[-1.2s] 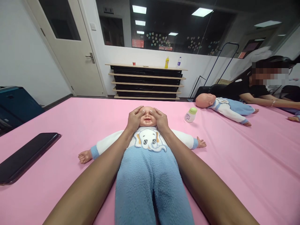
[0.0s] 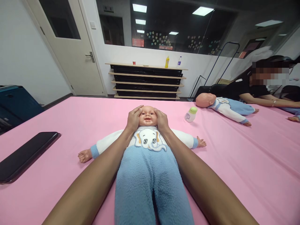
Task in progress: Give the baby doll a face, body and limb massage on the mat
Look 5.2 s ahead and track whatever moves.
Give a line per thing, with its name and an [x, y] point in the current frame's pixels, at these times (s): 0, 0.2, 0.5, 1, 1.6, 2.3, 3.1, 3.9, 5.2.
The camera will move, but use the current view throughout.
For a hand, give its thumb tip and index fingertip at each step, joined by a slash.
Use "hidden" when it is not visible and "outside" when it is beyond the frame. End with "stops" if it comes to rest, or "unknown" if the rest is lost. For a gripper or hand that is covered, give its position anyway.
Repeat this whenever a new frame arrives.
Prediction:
left hand: [142, 109]/[144, 106] [144, 110]/[144, 106] [145, 110]/[144, 106] [141, 110]/[144, 106] [140, 109]/[143, 106] [148, 124]/[142, 108] [148, 125]/[142, 108] [146, 123]/[142, 108] [145, 120]/[142, 108]
right hand: [156, 110]/[153, 108] [153, 111]/[152, 108] [152, 111]/[152, 108] [157, 110]/[154, 107] [148, 123]/[157, 107] [151, 125]/[158, 108] [151, 124]/[158, 108] [152, 124]/[158, 108] [155, 119]/[158, 108]

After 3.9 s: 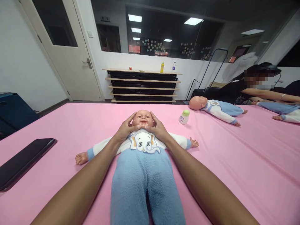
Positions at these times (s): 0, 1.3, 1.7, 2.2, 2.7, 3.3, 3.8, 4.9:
left hand: [141, 126]/[137, 113] [139, 123]/[137, 112] [142, 126]/[136, 112] [142, 126]/[136, 112] [141, 125]/[136, 112] [141, 123]/[136, 112] [139, 121]/[136, 113] [135, 119]/[136, 113]
right hand: [147, 127]/[152, 112] [149, 122]/[152, 112] [145, 126]/[152, 112] [145, 127]/[152, 112] [146, 126]/[152, 112] [145, 126]/[152, 112] [151, 120]/[152, 112] [152, 119]/[152, 113]

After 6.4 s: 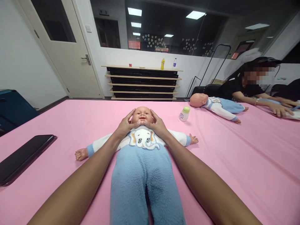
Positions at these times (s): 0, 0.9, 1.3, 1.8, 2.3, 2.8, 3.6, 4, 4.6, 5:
left hand: [141, 123]/[135, 109] [141, 122]/[135, 110] [136, 116]/[135, 110] [137, 117]/[135, 110] [139, 121]/[136, 110] [139, 122]/[136, 110] [141, 126]/[135, 110] [139, 125]/[135, 110] [138, 123]/[134, 109] [139, 120]/[136, 109]
right hand: [146, 122]/[151, 109] [146, 122]/[152, 109] [152, 115]/[151, 110] [152, 115]/[151, 110] [148, 119]/[151, 109] [150, 117]/[151, 110] [144, 125]/[152, 109] [147, 124]/[151, 109] [147, 122]/[152, 109] [148, 121]/[151, 109]

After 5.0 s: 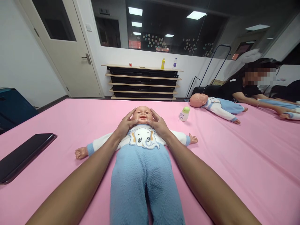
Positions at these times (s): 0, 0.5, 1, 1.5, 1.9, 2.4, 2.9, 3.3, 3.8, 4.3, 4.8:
left hand: [139, 119]/[136, 108] [141, 121]/[136, 109] [142, 122]/[136, 109] [142, 123]/[136, 108] [139, 119]/[136, 109] [136, 115]/[136, 109] [133, 113]/[136, 109] [142, 121]/[136, 109] stops
right hand: [148, 120]/[152, 108] [147, 121]/[152, 108] [146, 123]/[152, 108] [145, 125]/[152, 108] [149, 118]/[151, 109] [152, 115]/[152, 109] [148, 117]/[151, 108] [145, 121]/[152, 109] stops

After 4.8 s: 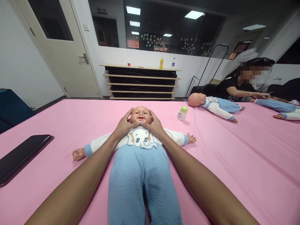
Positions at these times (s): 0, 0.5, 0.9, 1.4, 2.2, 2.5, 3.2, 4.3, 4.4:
left hand: [140, 123]/[133, 108] [140, 123]/[133, 108] [135, 119]/[134, 109] [139, 122]/[133, 107] [137, 121]/[134, 108] [140, 123]/[134, 108] [138, 121]/[134, 108] stops
right hand: [142, 123]/[151, 109] [142, 123]/[150, 109] [149, 115]/[149, 109] [142, 123]/[149, 108] [145, 120]/[149, 109] [143, 123]/[150, 109] [144, 121]/[150, 109] stops

